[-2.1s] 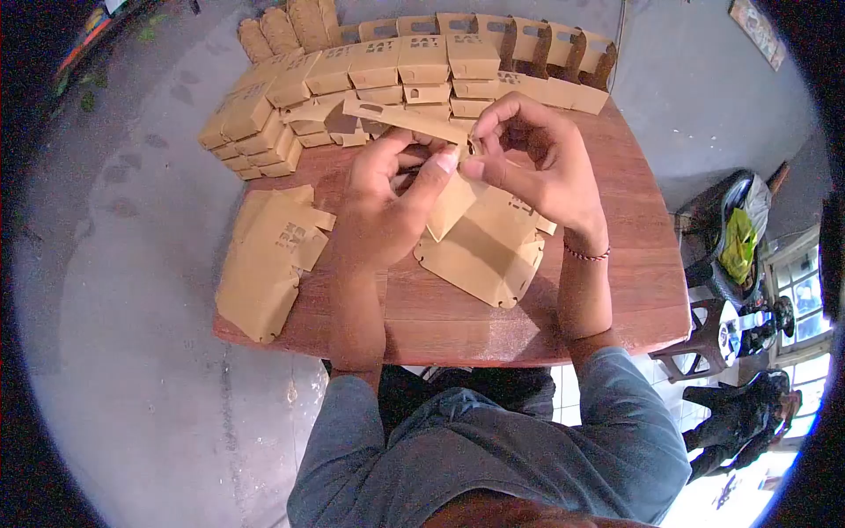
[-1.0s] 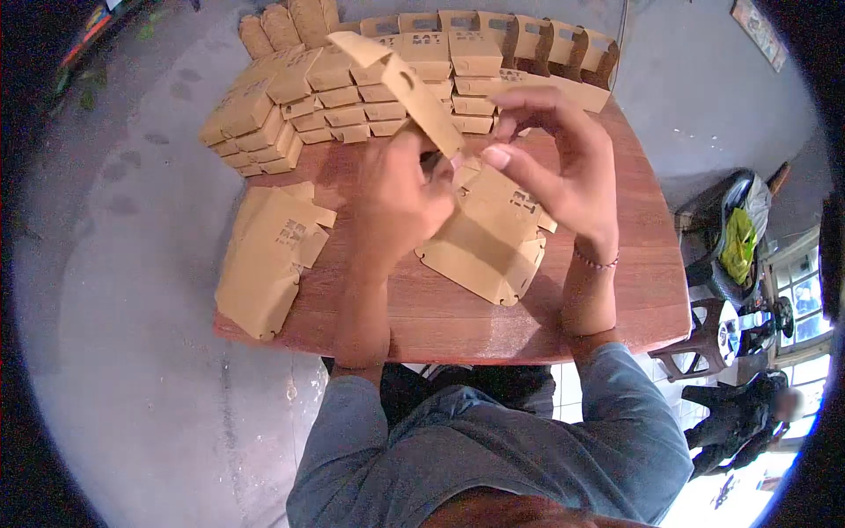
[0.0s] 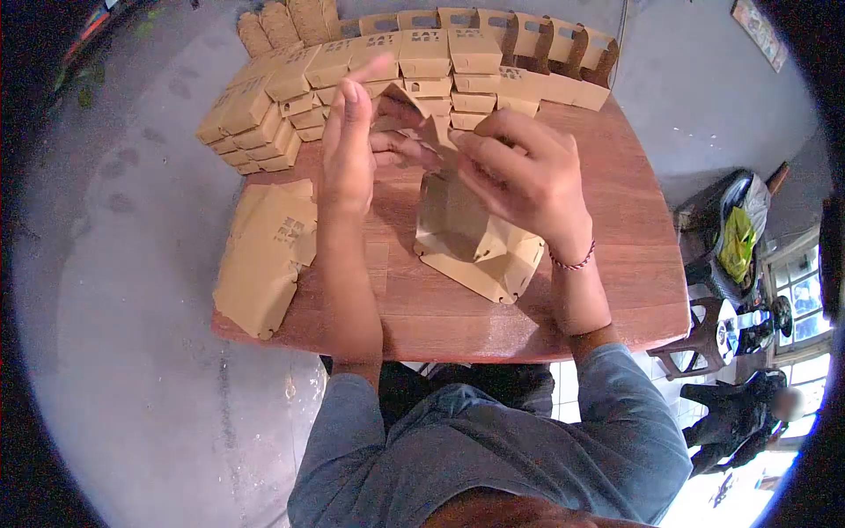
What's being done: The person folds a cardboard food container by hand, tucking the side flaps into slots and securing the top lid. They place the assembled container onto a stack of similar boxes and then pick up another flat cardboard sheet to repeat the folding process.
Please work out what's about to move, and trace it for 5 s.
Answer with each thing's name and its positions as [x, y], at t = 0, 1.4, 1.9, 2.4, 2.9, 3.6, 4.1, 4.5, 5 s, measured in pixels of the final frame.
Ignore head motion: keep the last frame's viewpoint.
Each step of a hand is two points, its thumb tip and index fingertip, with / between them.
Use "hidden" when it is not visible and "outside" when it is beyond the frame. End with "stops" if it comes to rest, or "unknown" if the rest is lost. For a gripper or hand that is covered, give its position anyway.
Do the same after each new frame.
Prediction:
brown cardboard EAT ME food box: [449, 178] [423, 174] [427, 180] [439, 186] [427, 219] [466, 182] [442, 190] [483, 179] [470, 159]
left hand: [349, 80]/[389, 76] [415, 148]/[416, 102] [411, 142]/[430, 101] [430, 146]/[424, 102] [431, 152]/[413, 110] [363, 118]/[354, 102] [397, 112]/[387, 116] [439, 128]/[432, 126] [457, 131]/[449, 123]
right hand: [465, 164]/[476, 148] [451, 136]/[467, 130] [457, 133]/[467, 134] [437, 157]/[465, 135] [443, 153]/[439, 120] [550, 83]/[539, 64] [497, 98]/[498, 136] [508, 105]/[498, 111] [480, 132]/[484, 134]

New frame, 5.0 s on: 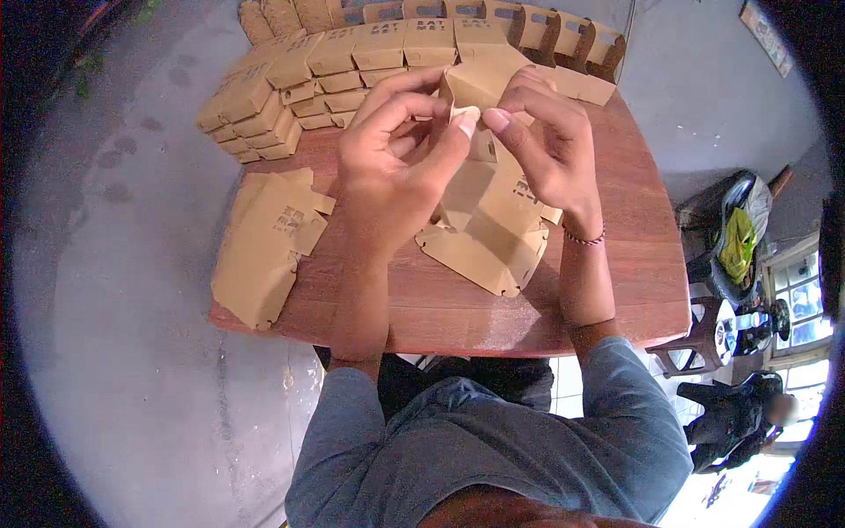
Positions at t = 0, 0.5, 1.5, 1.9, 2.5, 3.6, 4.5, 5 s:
brown cardboard EAT ME food box: [478, 148] [476, 148] [481, 161] [478, 170] [476, 171] [497, 118] [432, 88] [406, 91]
left hand: [466, 119]/[457, 111] [458, 118]/[443, 110] [466, 138]/[446, 133] [461, 137]/[435, 130] [448, 123]/[419, 76] [403, 267]/[392, 67] [395, 99]/[326, 53] [363, 83]/[315, 65]
right hand: [489, 121]/[493, 123] [481, 124]/[488, 125] [483, 137]/[483, 132] [469, 133]/[471, 125] [456, 126]/[454, 127] [601, 66]/[588, 46] [496, 119]/[506, 51] [451, 147]/[443, 82]

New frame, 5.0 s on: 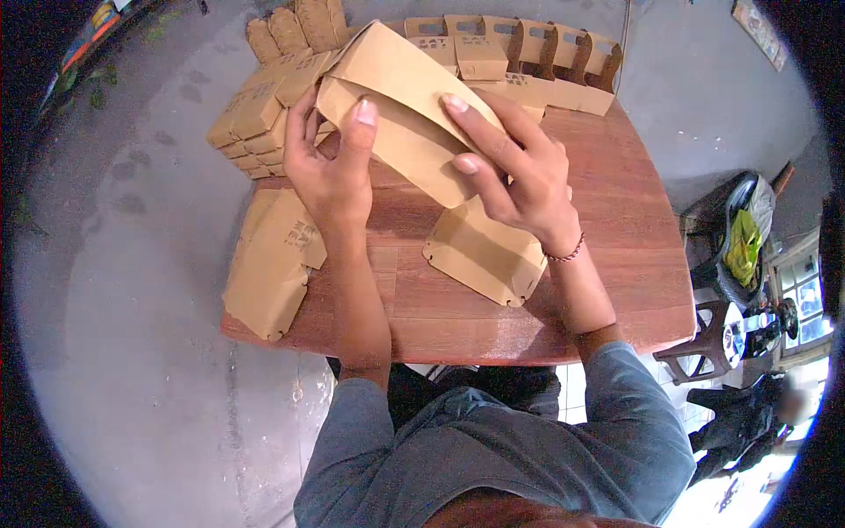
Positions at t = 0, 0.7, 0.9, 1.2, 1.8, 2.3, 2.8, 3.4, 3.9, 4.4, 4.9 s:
brown cardboard EAT ME food box: [409, 112] [399, 96] [393, 93] [399, 107] [505, 56] [529, 79] stops
brown cardboard EAT ME box blank: [488, 246] [488, 246] [488, 246] [488, 246] [488, 246] [488, 246] [488, 246] [488, 246] [467, 214] [429, 195] [446, 125]
left hand: [370, 105]/[325, 87] [360, 96]/[341, 86] [390, 98]/[377, 85] [367, 103]/[365, 84] [381, 97]/[356, 77] [440, 224]/[411, 152] [429, 214]/[399, 149] [425, 223]/[395, 156] [445, 228]/[417, 162] [477, 238]/[458, 156] [506, 187]/[513, 154]
right hand: [452, 163]/[442, 104] [429, 166]/[423, 102] [419, 173]/[414, 122] [432, 181]/[456, 97] [544, 73]/[543, 59] [544, 73]/[551, 88] [521, 71]/[532, 67] [546, 70]/[563, 60] [458, 288]/[446, 243] [518, 174]/[510, 147] [578, 85]/[593, 50]

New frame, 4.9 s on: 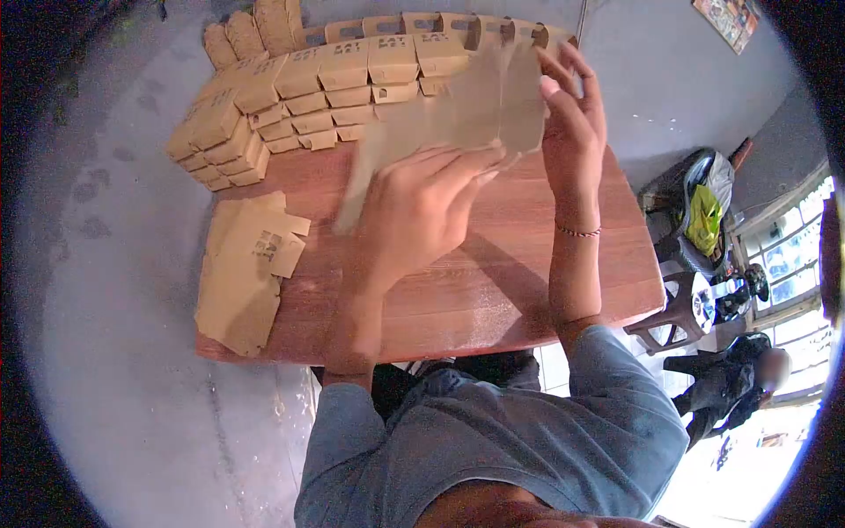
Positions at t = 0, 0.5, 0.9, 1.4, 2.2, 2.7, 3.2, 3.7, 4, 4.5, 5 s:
brown cardboard EAT ME box blank: [449, 125] [397, 119] [431, 136] [451, 197] [451, 223] [443, 219] [439, 199] [447, 160] [422, 153] [389, 101] [409, 141]
left hand: [486, 181]/[491, 149] [286, 134]/[287, 113] [410, 116]/[357, 56] [420, 130]/[432, 107] [414, 178]/[433, 163] [414, 143]/[425, 122] [425, 141]/[410, 109] [422, 159]/[414, 140] [355, 139]/[336, 132] [338, 125]/[315, 132] [399, 123]/[367, 97]
right hand: [550, 82]/[562, 48] [531, 108]/[512, 93] [486, 134]/[491, 128] [451, 142]/[454, 137] [448, 158]/[445, 162] [450, 143]/[445, 130] [452, 160]/[460, 121] [454, 160]/[465, 136] [490, 140]/[485, 114] [472, 151]/[477, 129] [486, 178]/[478, 161]

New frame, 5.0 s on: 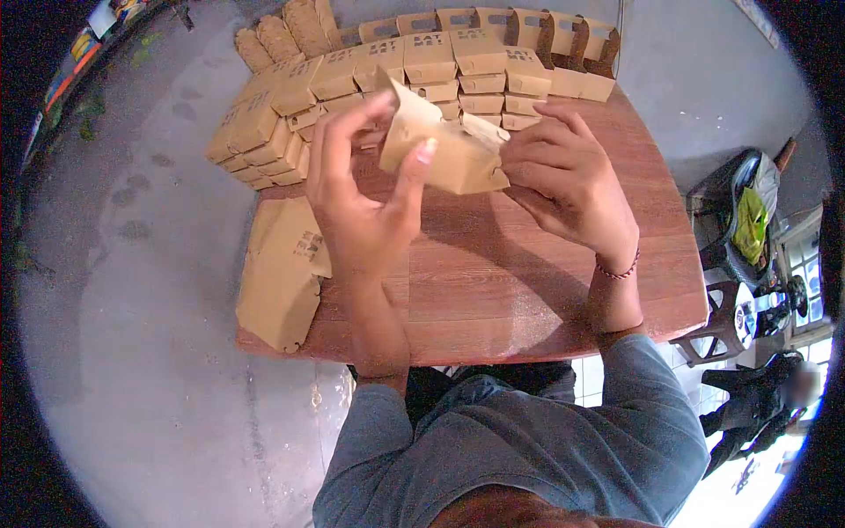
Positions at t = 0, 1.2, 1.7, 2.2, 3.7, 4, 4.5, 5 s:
brown cardboard EAT ME box blank: [442, 148] [472, 128] [469, 107] [443, 130] [454, 170] [455, 162] [464, 152] [447, 108]
left hand: [423, 135]/[387, 110] [468, 147]/[460, 145] [468, 137]/[458, 128] [459, 128]/[453, 121] [477, 161]/[482, 152] [473, 162]/[477, 149] [487, 168]/[485, 157] [488, 171]/[483, 158]
right hand: [521, 190]/[511, 172] [505, 156]/[489, 118] [496, 112]/[504, 90] [483, 135]/[487, 116] [506, 189]/[492, 174] [497, 181]/[496, 151] [500, 189]/[501, 152] [499, 182]/[536, 181]

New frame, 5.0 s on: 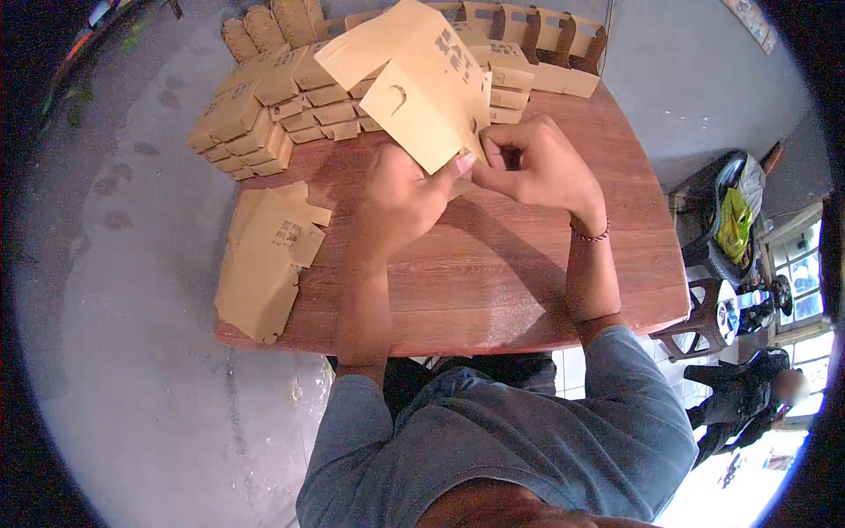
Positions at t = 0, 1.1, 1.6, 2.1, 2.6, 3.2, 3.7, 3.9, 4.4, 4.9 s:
brown cardboard EAT ME box blank: [425, 95] [395, 94] [429, 107] [475, 121] [489, 134] [490, 147] [488, 149] [490, 145] [471, 147] [498, 110]
left hand: [464, 156]/[460, 144] [383, 137]/[378, 114] [302, 123]/[317, 105] [441, 111]/[427, 84] [443, 117]/[454, 104] [441, 137]/[447, 129] [441, 154]/[454, 142] [449, 149]/[460, 134] [440, 128]/[432, 106] [432, 130]/[422, 114]
right hand: [475, 169]/[513, 169] [508, 113]/[522, 130] [534, 123]/[519, 97] [471, 146]/[484, 130] [461, 144]/[460, 115] [475, 131]/[469, 128] [474, 142]/[464, 142] [479, 127]/[465, 119] [461, 135]/[466, 121] [471, 143]/[468, 115]

